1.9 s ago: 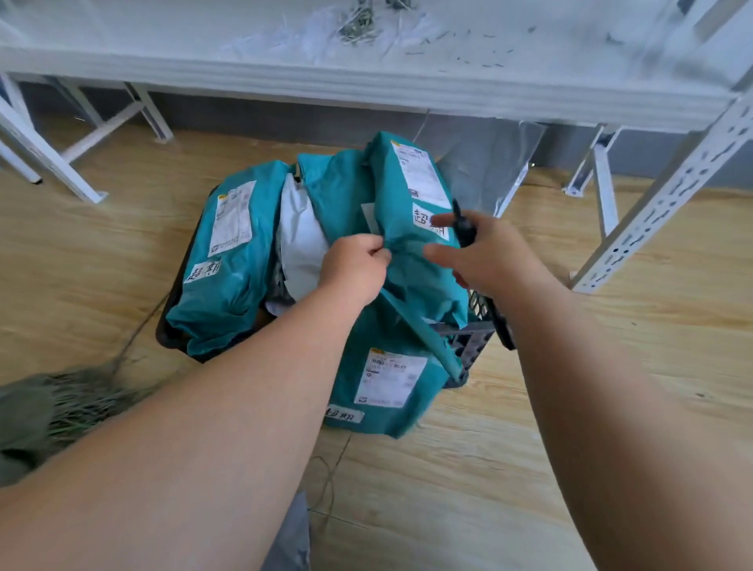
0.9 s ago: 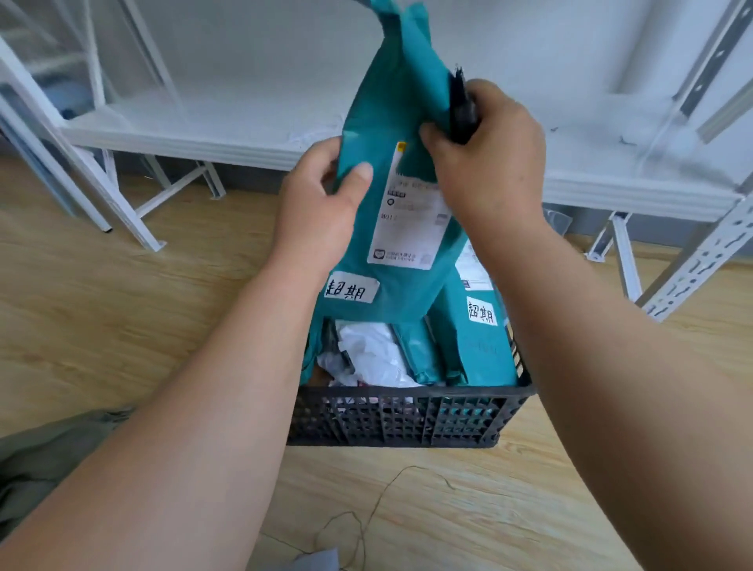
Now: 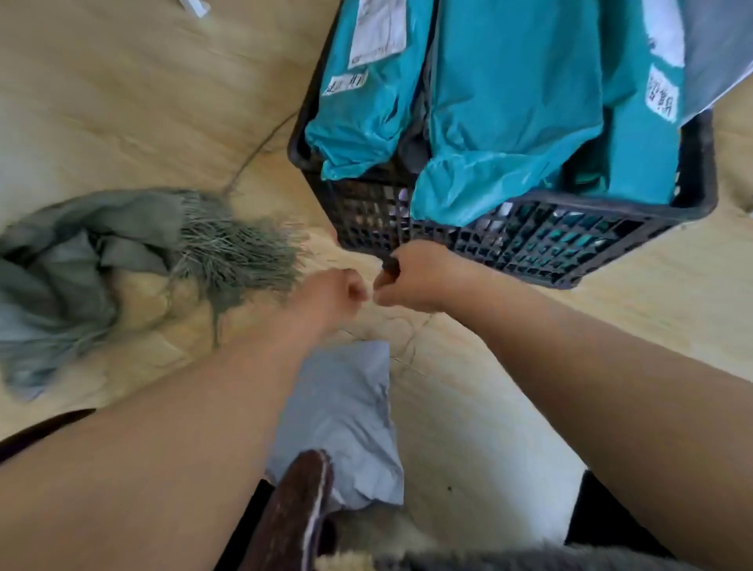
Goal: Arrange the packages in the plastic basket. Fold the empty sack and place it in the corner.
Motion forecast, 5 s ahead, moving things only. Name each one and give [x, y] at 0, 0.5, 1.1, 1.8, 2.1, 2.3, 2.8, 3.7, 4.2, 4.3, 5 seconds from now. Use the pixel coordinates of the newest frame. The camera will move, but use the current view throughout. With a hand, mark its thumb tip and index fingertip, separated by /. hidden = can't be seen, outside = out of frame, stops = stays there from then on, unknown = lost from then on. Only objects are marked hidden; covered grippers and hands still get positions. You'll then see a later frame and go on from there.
light grey plastic mailer: [341, 424] [324, 419] [259, 336] outside [469, 19] [465, 42] [472, 40] stops
green woven sack: [118, 265] [118, 265] [118, 265] [118, 265] [118, 265] [118, 265] outside [46, 237] [79, 206] [78, 202] hidden
black utility knife: [391, 267] [391, 340] [375, 350] outside outside [481, 84] [269, 86] [253, 201] [282, 223] [295, 239] hidden
left hand: [351, 292]/[367, 300] [336, 436]/[332, 348] [210, 352]/[208, 342] outside outside [438, 113]/[426, 73] [204, 193]/[209, 195] [220, 239]/[213, 257] [221, 264]/[225, 254] [249, 275]/[246, 259] outside/[119, 278]
right hand: [373, 293]/[387, 288] [384, 357]/[389, 354] [350, 357]/[356, 354] outside outside [464, 94]/[459, 65] [239, 131]/[261, 117] [248, 219]/[259, 216] [268, 233]/[278, 237] [270, 249]/[286, 254] unknown

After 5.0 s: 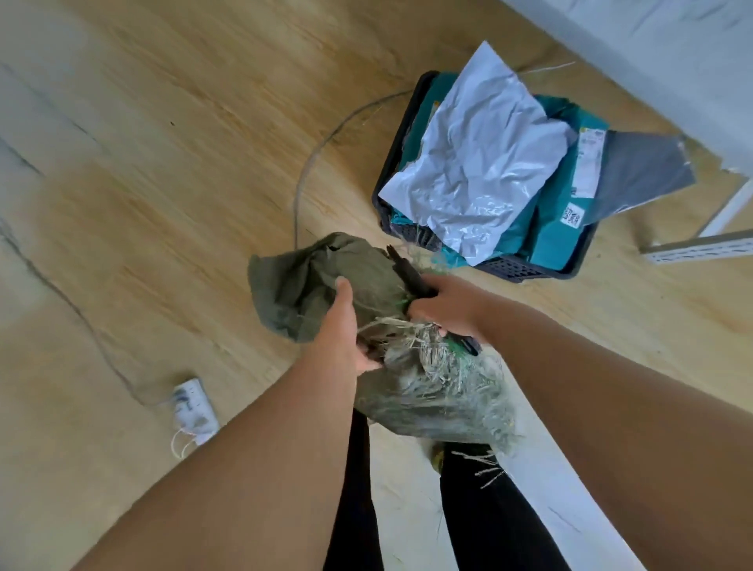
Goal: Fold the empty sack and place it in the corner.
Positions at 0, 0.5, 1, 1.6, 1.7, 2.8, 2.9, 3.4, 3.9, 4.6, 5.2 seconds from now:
green woven sack: [376, 330] [483, 301] outside outside outside hidden hidden hidden hidden hidden hidden
black utility knife: [426, 292] [682, 361] outside outside outside hidden hidden hidden hidden hidden hidden
left hand: [354, 276]/[373, 320] [465, 255]/[424, 220] outside outside/[746, 286] outside unknown
right hand: [410, 313]/[401, 300] [648, 366]/[660, 335] outside outside outside unknown

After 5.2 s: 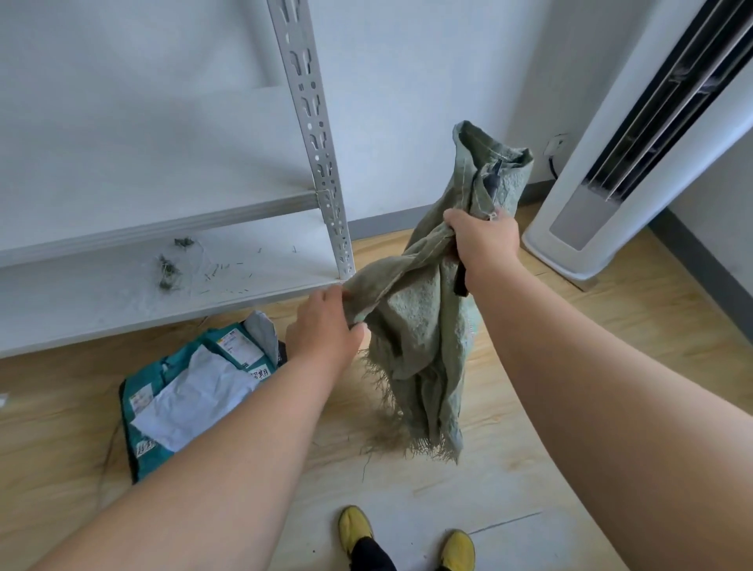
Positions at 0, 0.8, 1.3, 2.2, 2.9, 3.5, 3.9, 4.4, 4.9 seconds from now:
green woven sack: [429, 300] [418, 341] [418, 336] [454, 370] [504, 360] [493, 350] [483, 309] [489, 289] [445, 337]
black utility knife: [475, 230] [468, 276] [467, 259] [474, 255] [539, 232] [568, 273] [593, 359] [588, 288] [607, 294]
left hand: [367, 319]/[345, 294] [395, 245]/[402, 247] [405, 243]/[412, 246] [433, 262]/[438, 241] [438, 331]/[444, 334] [442, 308]/[447, 313] [431, 283]/[455, 293] [448, 264]/[447, 261] [366, 293]/[381, 291]
right hand: [449, 217]/[457, 209] [435, 274]/[446, 273] [441, 275]/[446, 278] [457, 277]/[468, 263] [558, 265]/[535, 248] [541, 283]/[559, 265] [549, 328]/[573, 322] [569, 249]/[582, 263] [579, 248]/[578, 272]

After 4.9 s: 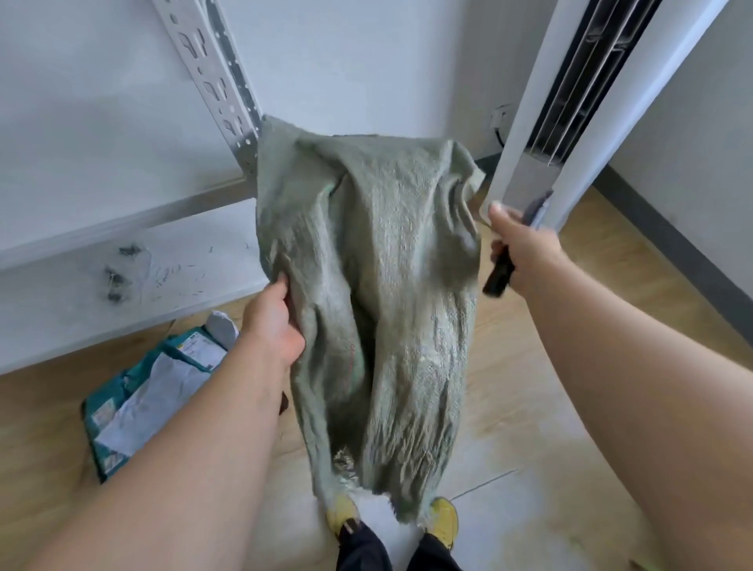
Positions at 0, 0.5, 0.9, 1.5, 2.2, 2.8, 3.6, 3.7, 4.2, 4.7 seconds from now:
green woven sack: [374, 306] [365, 378] [379, 382] [388, 340] [414, 309] [406, 260] [372, 189] [371, 189] [371, 234] [371, 234]
black utility knife: [516, 245] [502, 329] [503, 332] [525, 296] [522, 216] [472, 161] [432, 119] [429, 125] [418, 205] [400, 189]
left hand: [289, 271]/[307, 268] [257, 266]/[260, 275] [302, 330]/[283, 310] [313, 292]/[313, 264] [339, 246]/[332, 242] [350, 195]/[344, 190] [338, 148]/[330, 145] [338, 160]/[330, 155] [374, 232]/[365, 237] [370, 189]/[368, 198]
right hand: [484, 203]/[491, 227] [468, 301]/[482, 318] [468, 311]/[480, 315] [493, 289]/[510, 276] [518, 238]/[520, 234] [470, 175]/[470, 173] [425, 122]/[420, 119] [426, 130]/[419, 126] [430, 206]/[424, 212] [388, 188]/[389, 192]

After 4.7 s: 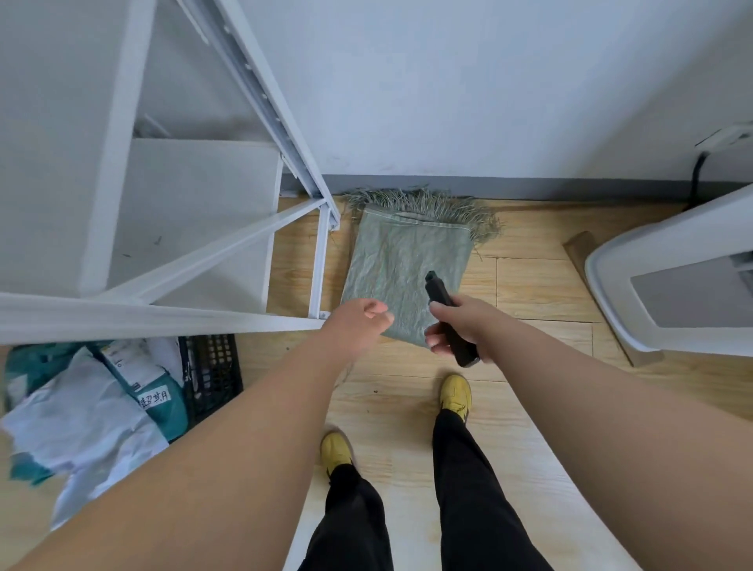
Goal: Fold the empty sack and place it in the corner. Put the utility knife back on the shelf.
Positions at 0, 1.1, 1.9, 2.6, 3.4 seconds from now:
black utility knife: [451, 319] [276, 554] outside outside outside
left hand: [390, 311]/[387, 308] [244, 506]/[268, 507] outside outside outside
right hand: [430, 309]/[430, 309] outside outside outside outside

